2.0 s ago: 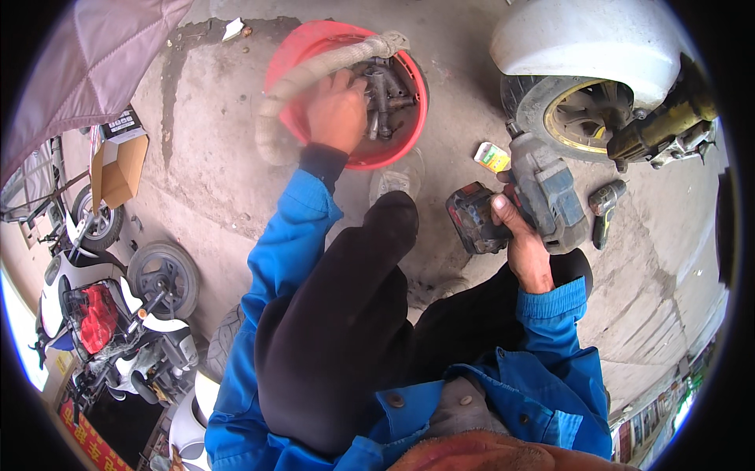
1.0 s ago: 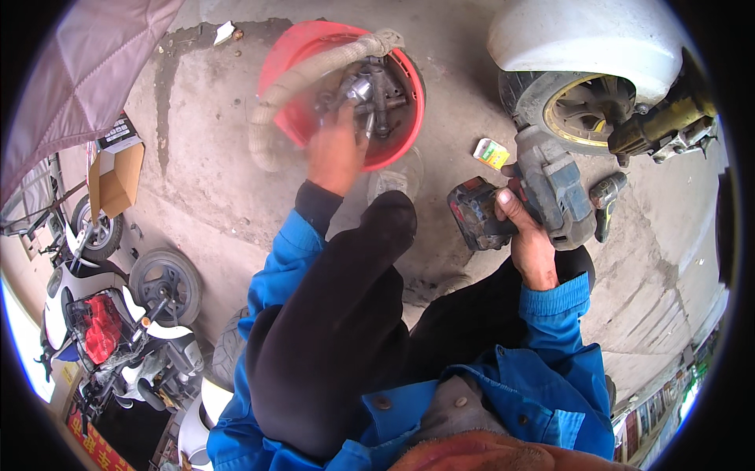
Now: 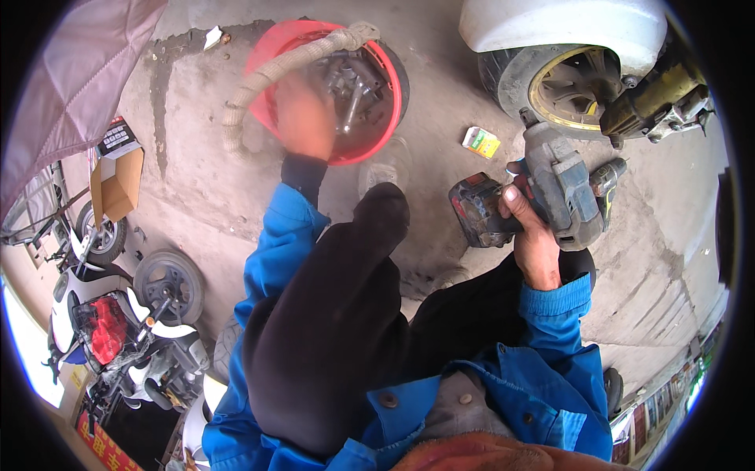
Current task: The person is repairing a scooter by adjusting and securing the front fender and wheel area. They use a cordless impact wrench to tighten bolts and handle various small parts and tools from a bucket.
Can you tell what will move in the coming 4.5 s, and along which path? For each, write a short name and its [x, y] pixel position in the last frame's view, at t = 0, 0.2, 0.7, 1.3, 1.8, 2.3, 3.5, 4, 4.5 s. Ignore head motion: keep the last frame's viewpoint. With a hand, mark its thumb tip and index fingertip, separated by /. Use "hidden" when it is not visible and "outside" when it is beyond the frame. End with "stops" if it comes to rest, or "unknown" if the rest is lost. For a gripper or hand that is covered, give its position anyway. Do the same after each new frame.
grey-blue cordless impact wrench: [550, 191] [548, 191] [547, 193] [550, 199] [547, 199] [548, 198] [544, 197] [539, 194] [533, 191]
long chrome socket: hidden hidden hidden hidden [328, 79] [328, 79] [328, 79] [329, 85] [356, 70]
left hand: [325, 89]/[292, 61] [347, 92]/[354, 52] [343, 101]/[357, 75] [328, 93]/[337, 76] [359, 111]/[361, 90] [355, 122]/[365, 110] [337, 134]/[330, 117] [355, 110]/[336, 97] [348, 125]/[332, 116]
right hand: [503, 188]/[510, 168] [503, 187]/[508, 169] [499, 190]/[505, 172] [502, 196]/[510, 178] [502, 195]/[508, 174] [501, 196]/[509, 176] [501, 197]/[509, 175] [494, 197]/[504, 176] [485, 192]/[494, 171]

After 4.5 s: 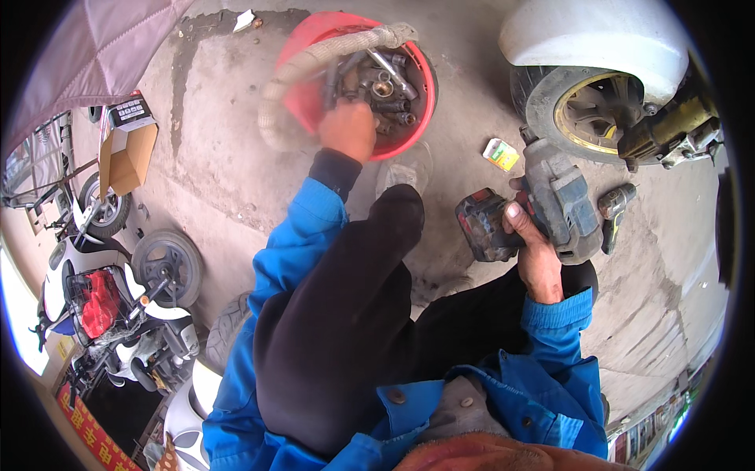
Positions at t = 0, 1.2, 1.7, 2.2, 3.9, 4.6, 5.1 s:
grey-blue cordless impact wrench: [551, 206] [549, 227] [548, 240] [555, 247] [605, 264] stops
long screwdriver bit with chrome socket adapter: hidden [436, 127] [486, 128] [526, 143] [619, 149] stops
left hand: [374, 124]/[360, 114] [436, 139]/[453, 126] [487, 136]/[499, 125] [530, 143]/[536, 138] [621, 89]/[618, 99] [621, 90]/[609, 93] [622, 91]/[612, 93]
right hand: [507, 202]/[515, 183] [502, 230]/[509, 200] [505, 243]/[513, 212] [515, 239]/[528, 210] [577, 237]/[593, 215] [576, 254]/[587, 237] [598, 256]/[603, 228]

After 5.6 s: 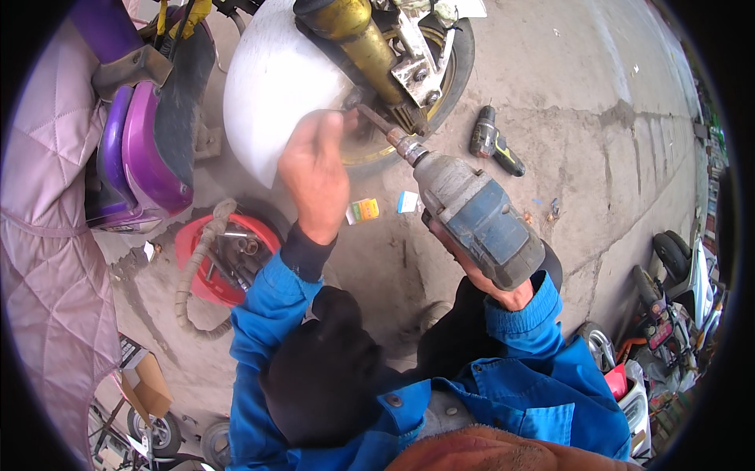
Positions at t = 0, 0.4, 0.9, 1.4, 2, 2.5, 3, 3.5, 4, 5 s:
grey-blue cordless impact wrench: [475, 220] [430, 262] [581, 381] hidden hidden hidden outside outside [328, 4] [313, 5]
long screwdriver bit with chrome socket adapter: [392, 132] [374, 170] [504, 232] [710, 230] [642, 8] outside outside [342, 30] [332, 58] [324, 55]
white and purple scooter with front basket: [289, 85] [289, 85] [289, 85] [289, 85] [289, 85] [259, 121] [329, 108] [368, 105] [402, 94] [411, 99]
left hand: [334, 114]/[341, 112] [375, 130]/[404, 154] [538, 331]/[460, 259] outside outside outside unknown
right hand: [444, 235]/[443, 214] [426, 273]/[432, 242] [570, 420]/[561, 346] unknown

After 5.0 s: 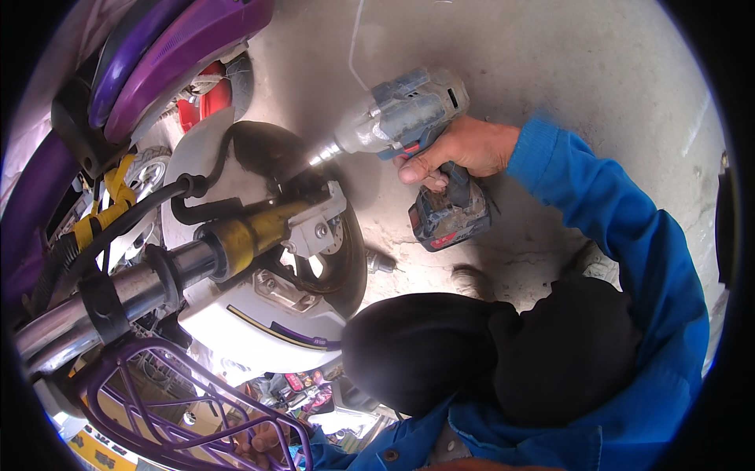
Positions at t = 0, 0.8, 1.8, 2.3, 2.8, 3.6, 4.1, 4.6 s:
grey-blue cordless impact wrench: [413, 127] [408, 117] [432, 97] [481, 83] [486, 65] stops
long screwdriver bit with chrome socket adapter: [315, 160] [311, 152] [343, 110] [404, 69] stops
white and purple scooter with front basket: [218, 273] [215, 267] [206, 263] [211, 258] [216, 265] [217, 273] [220, 253] [222, 253]
left hand: [256, 444]/[244, 450] [258, 447]/[251, 457] [252, 440]/[255, 456] [250, 441]/[256, 455] [254, 445]/[259, 456] [259, 432]/[257, 449] [245, 432]/[249, 440] [226, 442]/[234, 442]
right hand: [403, 179]/[413, 177] [400, 167]/[401, 163] [417, 138]/[412, 138] [468, 111]/[475, 113] [283, 166]/[272, 168] [253, 154]/[249, 143] [275, 173]/[274, 163] [267, 169]/[265, 158]

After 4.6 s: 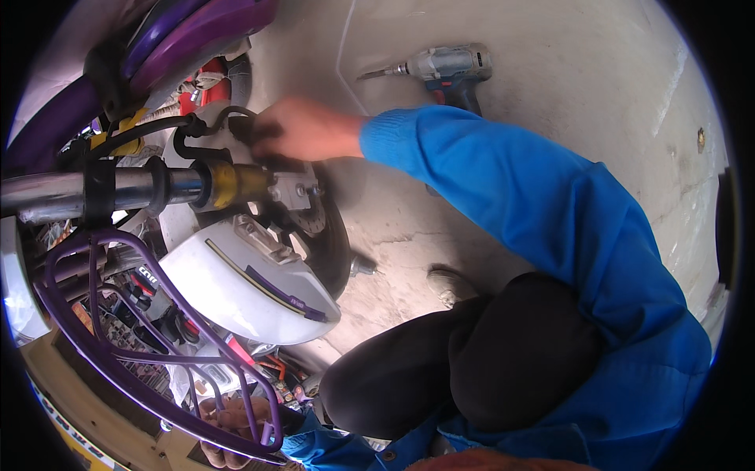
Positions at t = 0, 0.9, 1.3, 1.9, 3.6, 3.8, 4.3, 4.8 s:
white and purple scooter with front basket: [210, 230] [207, 222] [214, 233] [195, 217] [205, 271] [206, 276] [231, 303] [227, 307]
left hand: [194, 425]/[202, 426] [224, 413]/[215, 424] [242, 429]/[220, 434] [166, 382]/[157, 384] [250, 320]/[230, 316] [288, 290]/[261, 286] [296, 262]/[268, 268] [298, 260]/[272, 264]
right hand: [259, 151]/[258, 145] [256, 144]/[251, 148] [256, 143]/[251, 131] [264, 163]/[255, 152] [145, 396]/[115, 429] [166, 417]/[122, 420] [149, 426]/[130, 414] [156, 421]/[134, 405]

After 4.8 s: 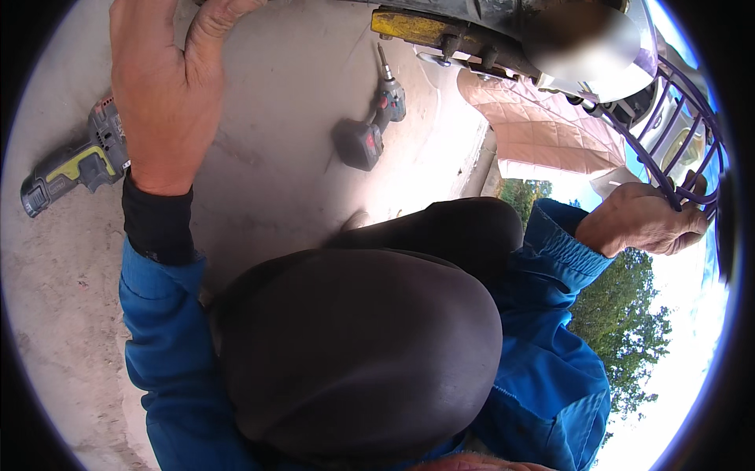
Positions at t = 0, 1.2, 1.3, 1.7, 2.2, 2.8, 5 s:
grey-blue cordless impact wrench: [382, 111] [382, 111] [382, 111] [382, 111] [356, 99] [398, 112] [373, 110]
long screwdriver bit with chrome socket adapter: [383, 62] [383, 62] [383, 62] [383, 62] [383, 62] [407, 63] [398, 38]
white and purple scooter with front basket: [590, 59] [564, 81] [567, 86] [572, 58] stops
left hand: [219, 4]/outside [596, 182]/[552, 159] [510, 168]/[482, 161] [429, 82]/[422, 76] [425, 23]/[424, 0] [421, 10]/outside [422, 16]/[434, 2]
right hand: [702, 225]/[700, 194] [648, 168]/[668, 179] [643, 169]/[664, 182] [472, 111]/[481, 101] [361, 109]/[358, 111] [393, 118]/[383, 110] [380, 111]/[380, 93]

